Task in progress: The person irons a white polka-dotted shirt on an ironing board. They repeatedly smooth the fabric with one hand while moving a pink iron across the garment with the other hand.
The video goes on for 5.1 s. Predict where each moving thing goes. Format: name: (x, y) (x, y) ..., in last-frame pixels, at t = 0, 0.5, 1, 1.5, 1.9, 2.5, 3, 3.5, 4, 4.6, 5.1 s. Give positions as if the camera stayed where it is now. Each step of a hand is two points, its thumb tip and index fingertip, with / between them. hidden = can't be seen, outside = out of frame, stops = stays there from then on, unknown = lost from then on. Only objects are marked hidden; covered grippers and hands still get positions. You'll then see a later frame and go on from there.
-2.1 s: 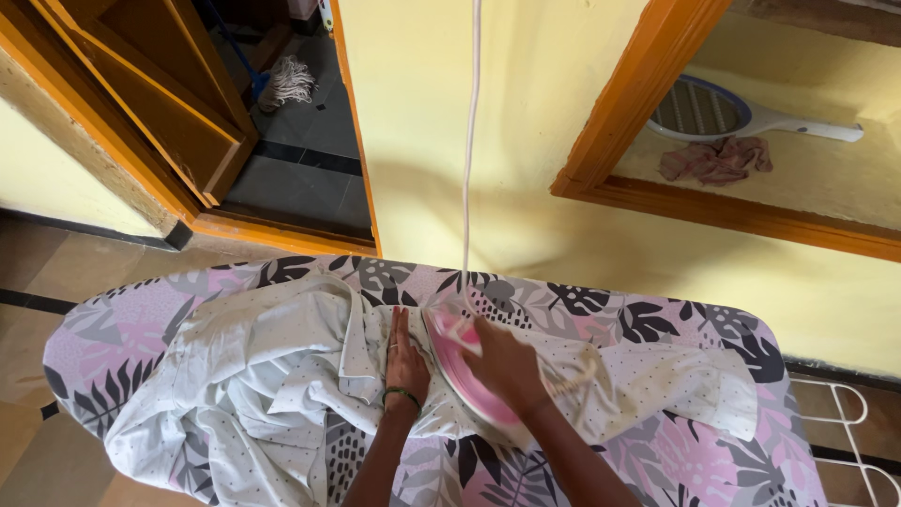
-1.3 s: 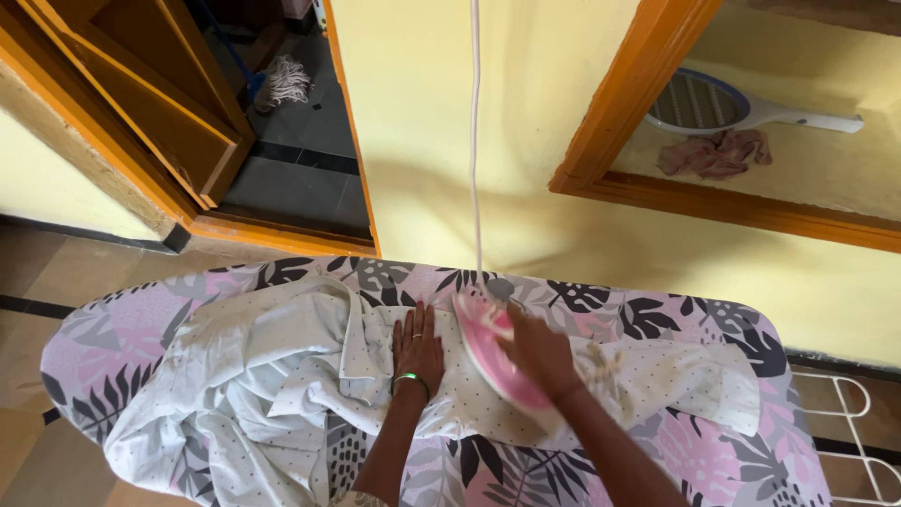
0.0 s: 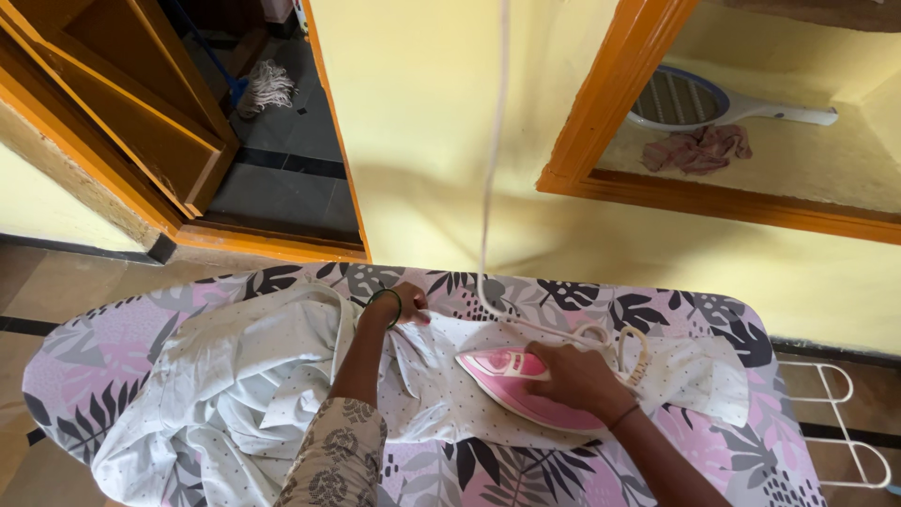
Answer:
pink and white iron: (535, 389) (534, 380) (502, 344) (502, 349) (496, 366) (469, 356) (503, 411) (515, 372) (549, 362) (530, 420) (477, 380)
left hand: (424, 323)/(421, 314) (421, 319)/(416, 308) (421, 315)/(414, 308) (411, 304)/(412, 299) (420, 331)/(410, 302) (409, 333)/(406, 305) (424, 337)/(414, 315) (456, 348)/(439, 313) (452, 347)/(432, 312) (436, 346)/(421, 312) (420, 336)/(409, 307)
right hand: (524, 388)/(528, 350) (519, 377)/(530, 346) (488, 338)/(501, 310) (485, 345)/(493, 314) (474, 346)/(484, 324) (448, 327)/(452, 305) (484, 383)/(495, 356) (504, 337)/(519, 317) (542, 329)/(556, 313) (517, 391)/(527, 365) (464, 357)/(470, 332)

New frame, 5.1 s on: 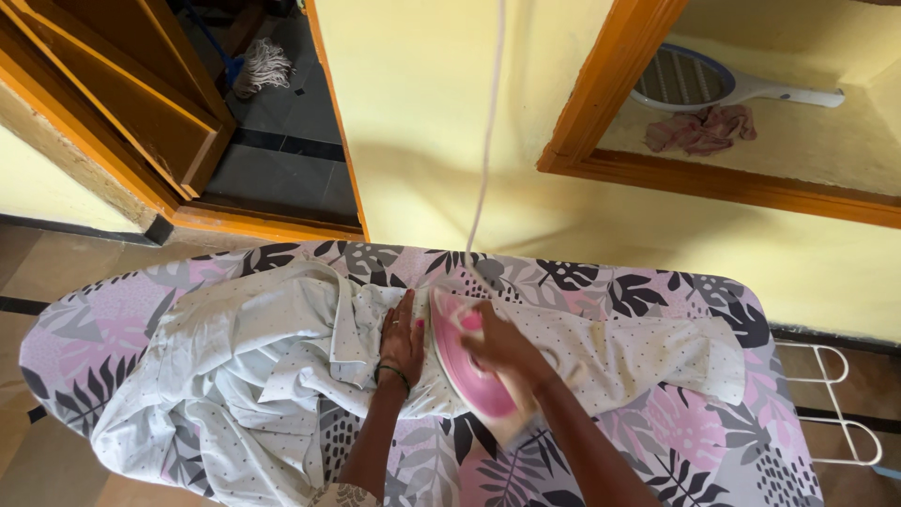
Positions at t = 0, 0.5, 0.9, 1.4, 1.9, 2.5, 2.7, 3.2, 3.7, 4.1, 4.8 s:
pink and white iron: (476, 363) (464, 351) (482, 366) (499, 359) (558, 419) (547, 371) (572, 424) (559, 342) (605, 484) (609, 474) (609, 474)
white polka-dotted shirt: (346, 358) (346, 358) (346, 358) (346, 358) (346, 358) (346, 358) (346, 358) (346, 358) (340, 358) (339, 358) (326, 269)
left hand: (419, 320)/(409, 290) (410, 318)/(397, 289) (420, 321)/(406, 292) (436, 326)/(418, 294) (435, 327)/(419, 293) (435, 325)/(419, 292) (436, 326)/(420, 293) (432, 323)/(416, 291) (431, 318)/(416, 288) (401, 340)/(399, 308) (268, 201)/(284, 182)
right hand: (463, 340)/(469, 316) (449, 330)/(455, 304) (465, 346)/(472, 320) (484, 323)/(496, 301) (545, 395)/(559, 371) (535, 334)/(548, 316) (561, 392)/(574, 371) (551, 304)/(564, 295) (614, 505)/(604, 453) (669, 341)/(662, 306) (692, 258)/(688, 253)

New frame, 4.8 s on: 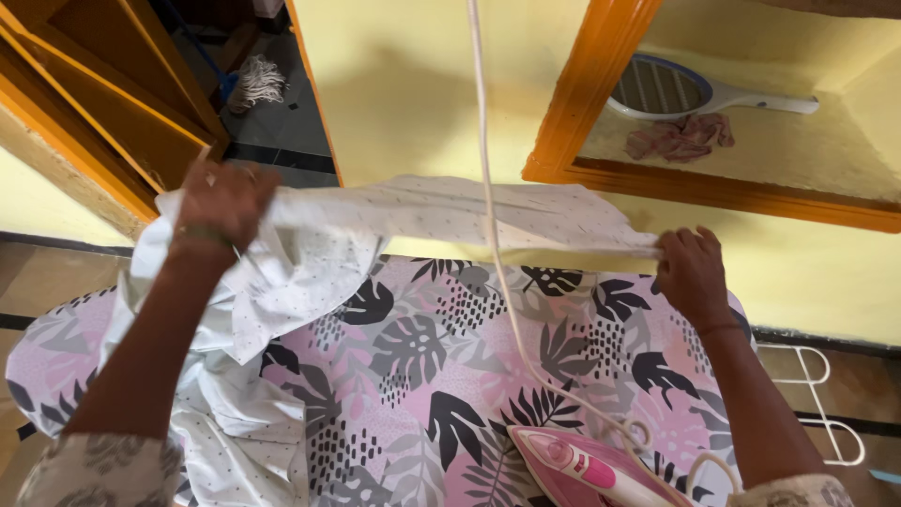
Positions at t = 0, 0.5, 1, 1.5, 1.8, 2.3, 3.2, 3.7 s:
pink and white iron: (594, 472) (594, 472) (594, 472) (594, 472) (590, 476) (597, 406) (530, 372) (490, 386)
white polka-dotted shirt: (303, 275) (313, 366) stops
left hand: (249, 211)/(264, 192) (325, 449)/(362, 396) (395, 342)/(396, 308) (400, 334)/(384, 295) (417, 313)/(395, 302) (450, 368)/(438, 319) (433, 357)/(415, 322) (419, 386)/(394, 315)
right hand: (666, 256)/(662, 251) (663, 366)/(648, 349) (663, 372)/(645, 357) (638, 377)/(631, 355) (587, 498)/(593, 449) (589, 410)/(595, 378) (519, 370)/(531, 352) (485, 388)/(486, 363)

